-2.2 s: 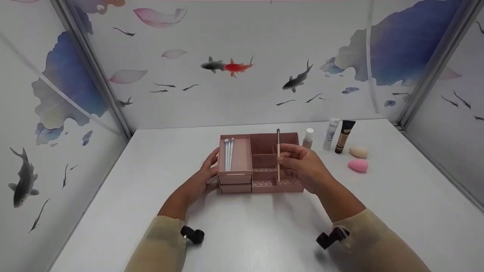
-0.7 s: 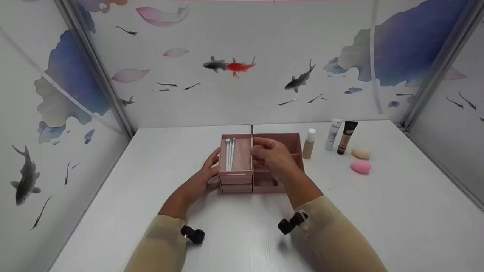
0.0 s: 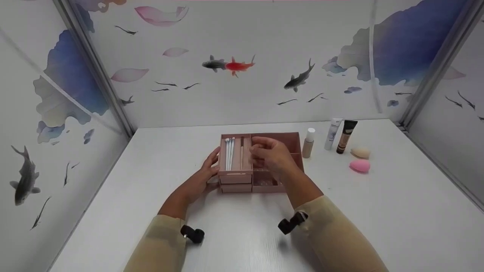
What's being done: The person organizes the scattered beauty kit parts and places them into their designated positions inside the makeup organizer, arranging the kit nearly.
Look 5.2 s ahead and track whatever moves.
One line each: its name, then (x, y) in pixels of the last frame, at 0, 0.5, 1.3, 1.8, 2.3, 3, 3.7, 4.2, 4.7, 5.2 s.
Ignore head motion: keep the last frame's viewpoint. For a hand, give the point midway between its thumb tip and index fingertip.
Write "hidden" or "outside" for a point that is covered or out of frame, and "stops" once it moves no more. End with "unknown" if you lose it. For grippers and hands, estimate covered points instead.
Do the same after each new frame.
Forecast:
pink makeup sponge: (360, 166) (360, 166) (360, 166) (360, 166) (360, 166) (360, 166) (360, 166) (346, 161) (325, 161) (308, 162)
right hand: (256, 144) (263, 140) (315, 144) (341, 146) (357, 147) (372, 153) (365, 161) (351, 156) (330, 157) (311, 160)

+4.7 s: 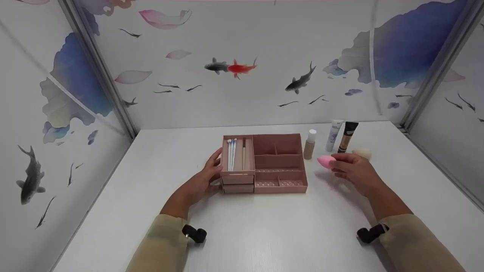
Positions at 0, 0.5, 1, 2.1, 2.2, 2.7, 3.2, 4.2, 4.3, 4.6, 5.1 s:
pink makeup sponge: (327, 162) (309, 163) (281, 166) (270, 178) (269, 179) (268, 181) (273, 181) stops
right hand: (332, 158) (313, 161) (287, 165) (275, 178) (275, 178) (275, 179) (278, 174) (337, 145) (344, 144) (366, 143) (374, 148)

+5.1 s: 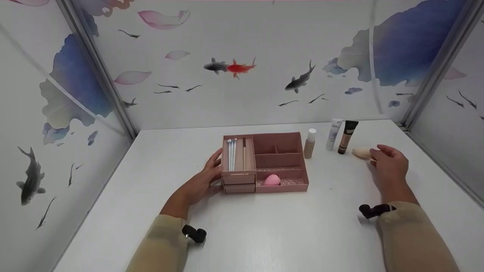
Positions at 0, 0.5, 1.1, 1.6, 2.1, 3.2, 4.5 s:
beige makeup sponge: (362, 153) (362, 153) (362, 152) (365, 150) (369, 141) (313, 145) (294, 175)
right hand: (374, 147) (372, 148) (369, 151) (370, 148) (373, 140) (319, 147) (301, 176)

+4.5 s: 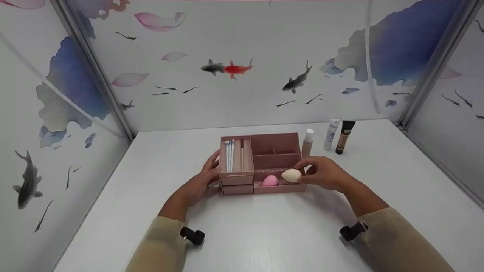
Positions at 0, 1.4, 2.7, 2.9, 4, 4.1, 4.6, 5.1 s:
black and tan cosmetic tube: (344, 137) (344, 137) (344, 137) (344, 137) (344, 136) (342, 136) (330, 134) (309, 135)
right hand: (299, 177) (308, 164) (350, 128) (354, 121) (352, 123) (351, 122) (339, 119) (318, 119)

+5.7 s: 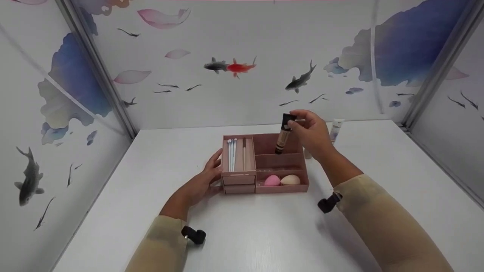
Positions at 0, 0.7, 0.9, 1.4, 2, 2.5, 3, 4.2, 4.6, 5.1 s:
black and tan cosmetic tube: (284, 134) (262, 145) (259, 145) stops
right hand: (292, 119) (266, 135) (263, 138) (265, 136) (285, 132) (312, 130) (330, 130) (341, 120) stops

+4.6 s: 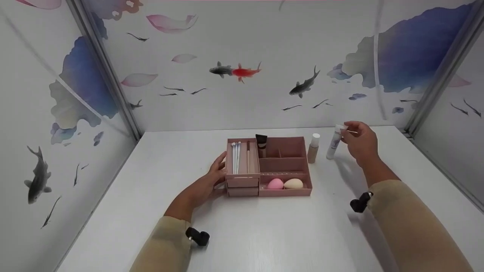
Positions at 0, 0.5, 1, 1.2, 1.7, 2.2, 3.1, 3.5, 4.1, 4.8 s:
white cosmetic tube: (335, 142) (336, 143) (329, 141) (322, 138) (297, 136) (279, 137) (277, 146) stops
right hand: (345, 128) (346, 127) (339, 124) (332, 121) (307, 119) (289, 122) (286, 135) (306, 129) (325, 124) (320, 138)

